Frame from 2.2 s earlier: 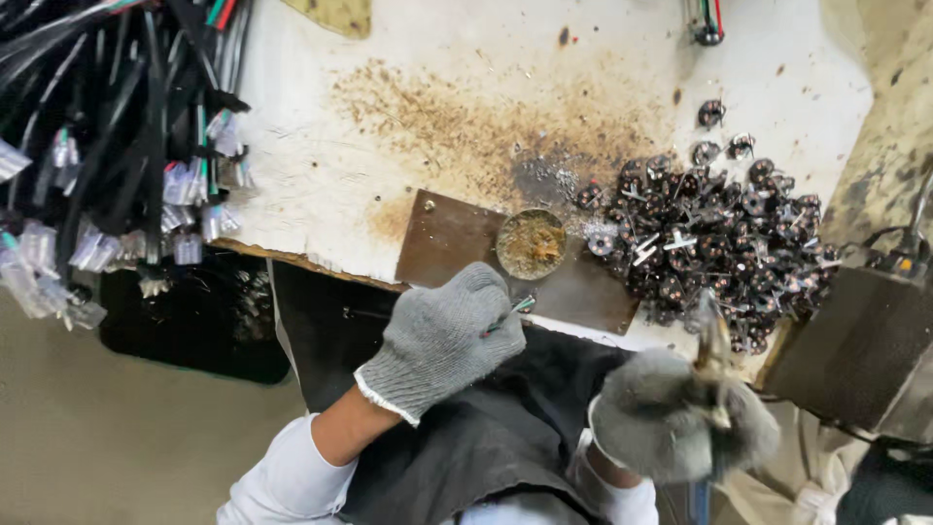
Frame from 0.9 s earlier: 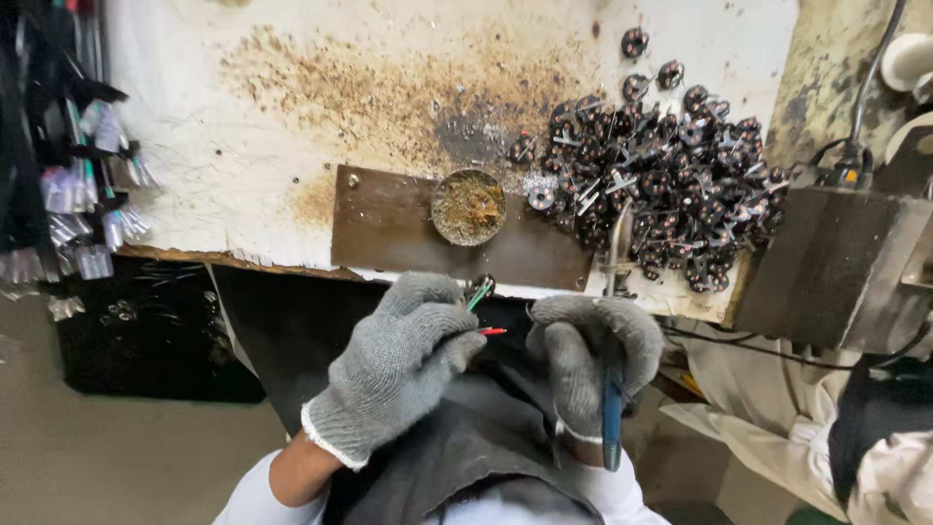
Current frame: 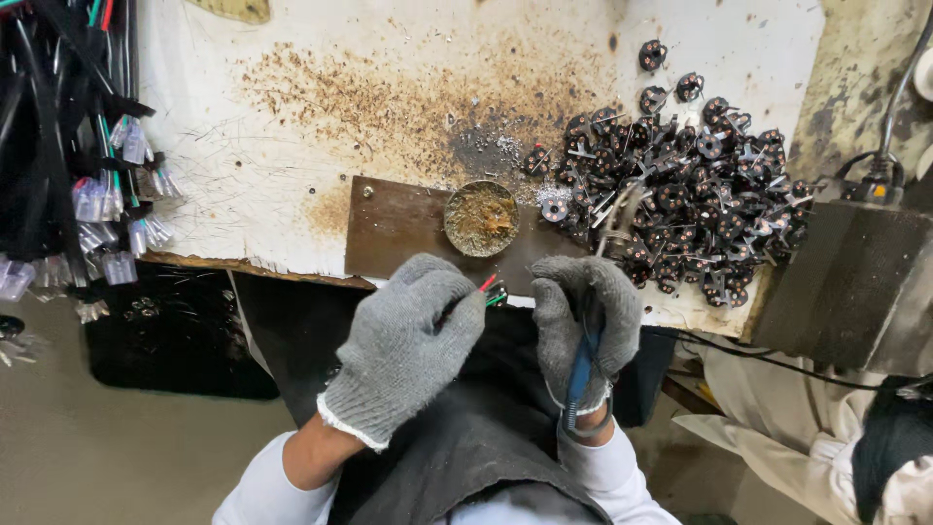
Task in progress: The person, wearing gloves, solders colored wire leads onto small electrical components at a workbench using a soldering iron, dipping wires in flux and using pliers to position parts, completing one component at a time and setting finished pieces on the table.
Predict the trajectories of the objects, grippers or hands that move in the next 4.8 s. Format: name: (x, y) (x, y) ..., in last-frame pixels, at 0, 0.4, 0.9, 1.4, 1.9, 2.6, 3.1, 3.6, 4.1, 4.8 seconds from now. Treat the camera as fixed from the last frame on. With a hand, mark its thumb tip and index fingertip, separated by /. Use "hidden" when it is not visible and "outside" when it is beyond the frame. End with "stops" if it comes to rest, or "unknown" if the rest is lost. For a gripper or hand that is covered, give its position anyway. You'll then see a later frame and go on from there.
blue-handled soldering iron: (593, 318) (554, 301) (534, 330) (525, 332) (526, 333) (543, 375) (543, 377) (584, 371) (562, 378) (618, 324)
black cable with colored leads: (474, 296) (438, 267) (459, 300) (441, 307) (467, 294) (472, 294) stops
round black socket component: (497, 295) (478, 279) (496, 296) (477, 295) (479, 293) (477, 289) (478, 287) stops
left hand: (478, 299)/(468, 294) (472, 269)/(447, 270) (461, 307)/(454, 303) (460, 302)/(448, 293) (476, 314)/(458, 303) (479, 311)/(464, 297) (482, 313)/(466, 295) (481, 312)/(465, 300) (481, 309)/(466, 298) (484, 296)/(467, 293)
right hand: (536, 285)/(557, 273) (522, 267)/(523, 247) (474, 317)/(511, 308) (482, 311)/(503, 308) (500, 310)/(523, 301) (509, 375)/(519, 348) (513, 361)/(521, 346) (542, 356)/(545, 336) (538, 362)/(540, 337) (567, 320)/(570, 300)

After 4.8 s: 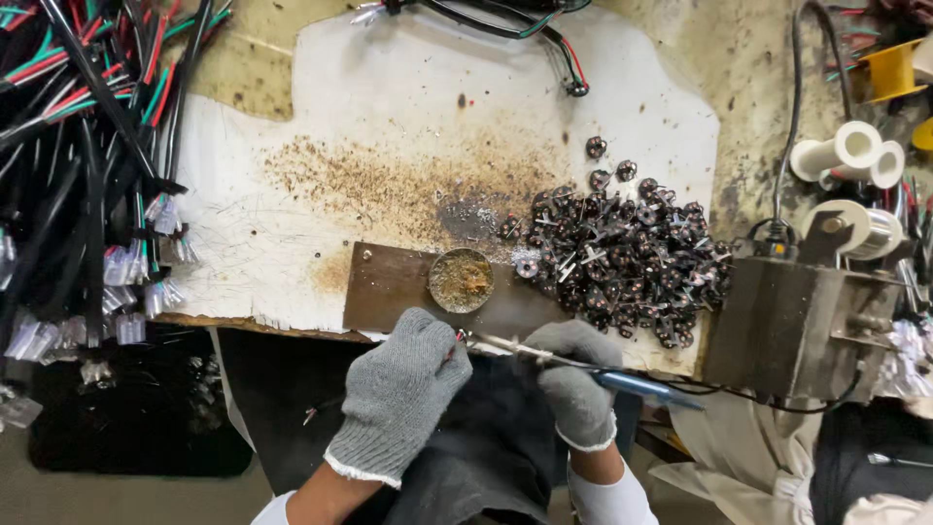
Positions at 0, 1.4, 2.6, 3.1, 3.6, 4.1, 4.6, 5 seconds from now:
blue-handled soldering iron: (583, 369) (513, 414) (514, 366) (520, 386) (537, 376) (567, 367) (535, 409) (530, 420)
black cable with colored leads: (455, 341) (396, 332) (424, 340) (354, 407) (399, 197) outside hidden hidden
round black socket component: (464, 335) (414, 308) (443, 322) (384, 344) hidden hidden hidden hidden
black cable with colored leads: hidden hidden hidden hidden hidden (143, 62) (511, 426) (456, 419)
left hand: (465, 348)/(451, 346) (419, 324)/(399, 329) (440, 337)/(425, 330) (365, 385)/(363, 360) unknown
right hand: (539, 368)/(541, 350) (485, 367)/(486, 341) (498, 338)/(495, 318) (496, 344)/(490, 339) (519, 333)/(527, 312) (561, 341)/(574, 315) (504, 407)/(519, 379) (506, 404)/(529, 376)

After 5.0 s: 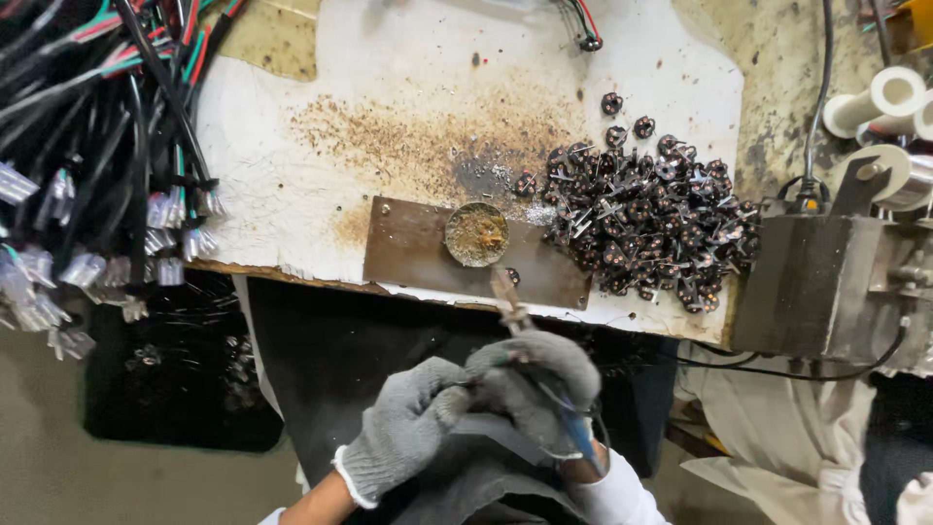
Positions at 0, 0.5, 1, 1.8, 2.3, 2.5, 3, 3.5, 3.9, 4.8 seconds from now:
blue-handled soldering iron: (548, 379) (558, 366) (563, 360) (568, 358) (589, 316) (561, 329) (578, 363) (587, 403) (586, 367) (581, 385)
black cable with colored leads: (474, 381) (482, 354) (491, 360) (491, 354) (456, 276) (484, 269) (455, 316) (477, 309) stops
round black socket component: (512, 277) (512, 277) (512, 277) (512, 277) (512, 277) (512, 277) (477, 293) stops
left hand: (460, 398)/(464, 388) (475, 379)/(477, 362) (482, 372)/(485, 363) (489, 366)/(485, 347) (476, 270)/(460, 274) (481, 270)/(461, 275) (467, 320)/(458, 302) (476, 329)/(469, 310) (477, 316)/(467, 305) (478, 328)/(465, 314)
right hand: (524, 364)/(547, 335) (513, 362)/(552, 315) (510, 364)/(542, 310) (514, 357)/(550, 304) (537, 307)/(581, 283) (522, 294)/(532, 278) (535, 333)/(543, 314) (548, 371)/(553, 359) (538, 361)/(537, 340) (530, 370)/(536, 354)

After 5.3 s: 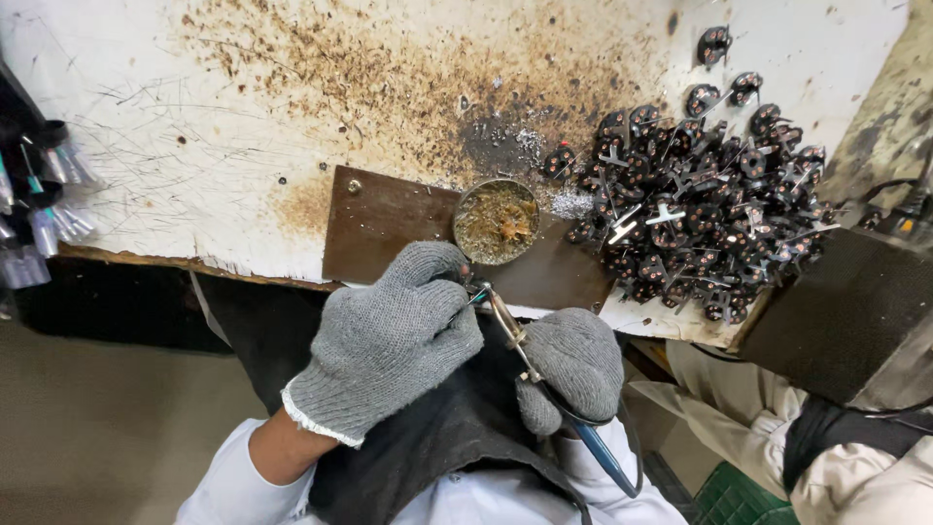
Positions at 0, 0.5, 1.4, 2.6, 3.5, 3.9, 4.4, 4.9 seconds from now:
blue-handled soldering iron: (554, 397) (567, 395) (616, 340) (593, 397) (593, 345) (582, 336) (525, 342) (517, 350)
black cable with colored leads: (472, 299) (461, 306) (463, 303) (488, 370) (494, 332) (462, 284) (462, 322) (477, 299)
round black socket component: (477, 289) (475, 289) (481, 284) (518, 350) (501, 303) (499, 308) (497, 314) (493, 301)
left hand: (477, 324)/(462, 304) (473, 314)/(459, 300) (474, 313)/(457, 301) (489, 384)/(485, 370) (499, 354)/(493, 337) (477, 270)/(459, 271) (468, 323)/(457, 315) (478, 308)/(471, 298)
right hand: (515, 388)/(528, 346) (515, 382)/(525, 344) (617, 339)/(604, 284) (521, 385)/(596, 350) (546, 328)/(621, 308) (536, 300)/(589, 296) (466, 324)/(496, 305) (469, 320)/(518, 323)

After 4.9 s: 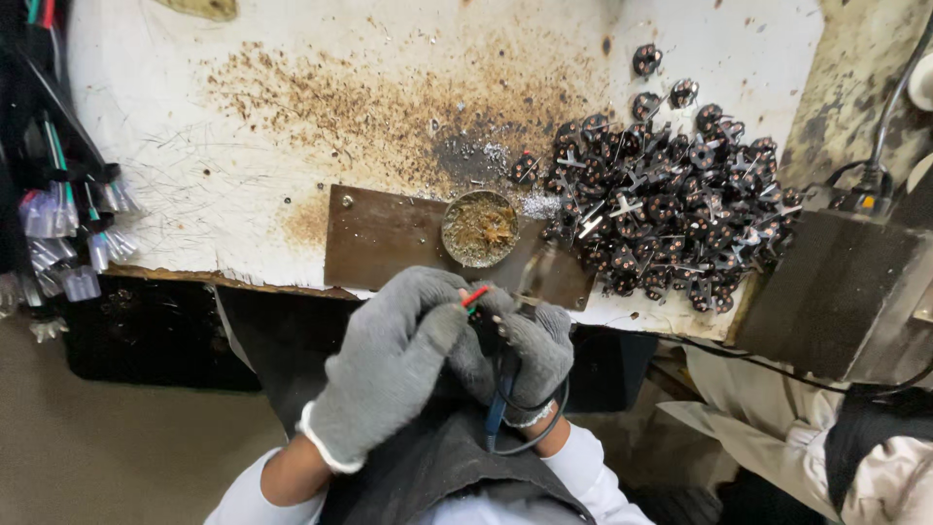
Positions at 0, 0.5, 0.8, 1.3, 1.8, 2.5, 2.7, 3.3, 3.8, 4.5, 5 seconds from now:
blue-handled soldering iron: (510, 350) (522, 342) (556, 362) (564, 395) (569, 388) (603, 382) (587, 395) (571, 380) (552, 387) (599, 322) (591, 314)
black cable with colored leads: (466, 302) (457, 302) (462, 304) (471, 312) (469, 305) (479, 312) (481, 314) (476, 306) (471, 302) (484, 287) (484, 291)
left hand: (465, 306)/(459, 298) (459, 313)/(446, 303) (460, 314)/(442, 308) (468, 320)/(446, 311) (472, 311)/(449, 304) (473, 321)/(454, 310) (475, 325)/(455, 314) (474, 315)/(456, 305) (473, 305)/(456, 295) stops
right hand: (464, 326)/(508, 323) (482, 306)/(495, 301) (529, 347)/(543, 320) (517, 380)/(526, 354) (525, 368)/(526, 338) (555, 355)/(557, 338) (545, 371)/(549, 349) (523, 376)/(529, 339) (528, 358)/(529, 331) (597, 302)/(605, 272) (542, 244)/(543, 229)

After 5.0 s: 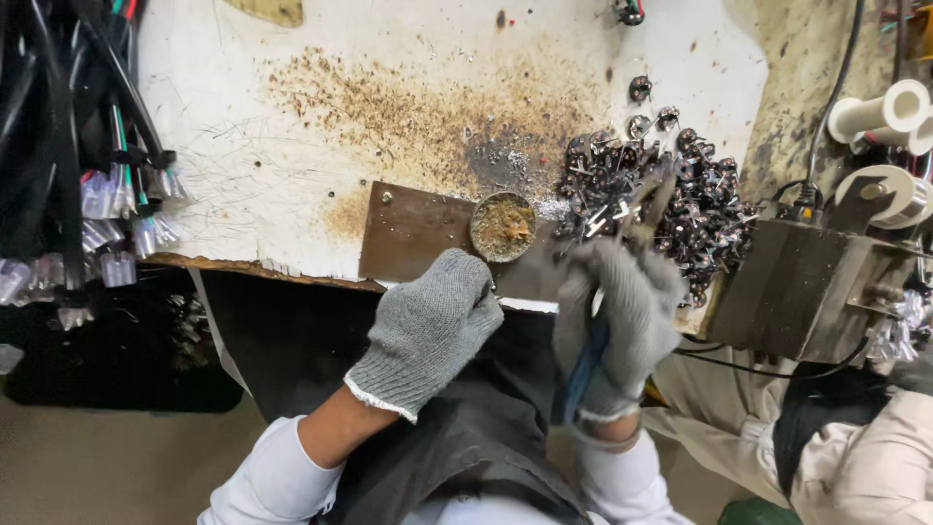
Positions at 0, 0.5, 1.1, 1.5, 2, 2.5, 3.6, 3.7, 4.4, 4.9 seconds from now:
blue-handled soldering iron: (609, 299) (562, 344) (550, 316) (541, 340) (534, 334) (636, 354) (559, 357) (563, 356) (584, 371) (552, 323)
black cable with colored leads: (483, 296) (458, 314) (409, 317) (392, 296) outside outside hidden hidden hidden hidden
round black socket component: (491, 284) (486, 291) (443, 281) (456, 268) outside hidden hidden hidden hidden hidden
black cable with colored leads: hidden hidden hidden hidden hidden outside (488, 353) (497, 354) (486, 307) (470, 263)
left hand: (494, 300)/(479, 288) (488, 309)/(474, 297) (441, 297)/(425, 291) (435, 299)/(414, 273) outside (108, 58)/(63, 63) (477, 364)/(475, 353) (487, 364)/(483, 350) (488, 304)/(481, 297) (489, 268)/(478, 264)
right hand: (561, 241)/(568, 225) (525, 306)/(546, 295) (535, 292)/(542, 280) (518, 303)/(522, 290) (524, 284)/(538, 270) (587, 302)/(611, 285) (500, 363)/(544, 323) (506, 362)/(549, 315) (531, 352)/(579, 330) (521, 287)/(530, 270)

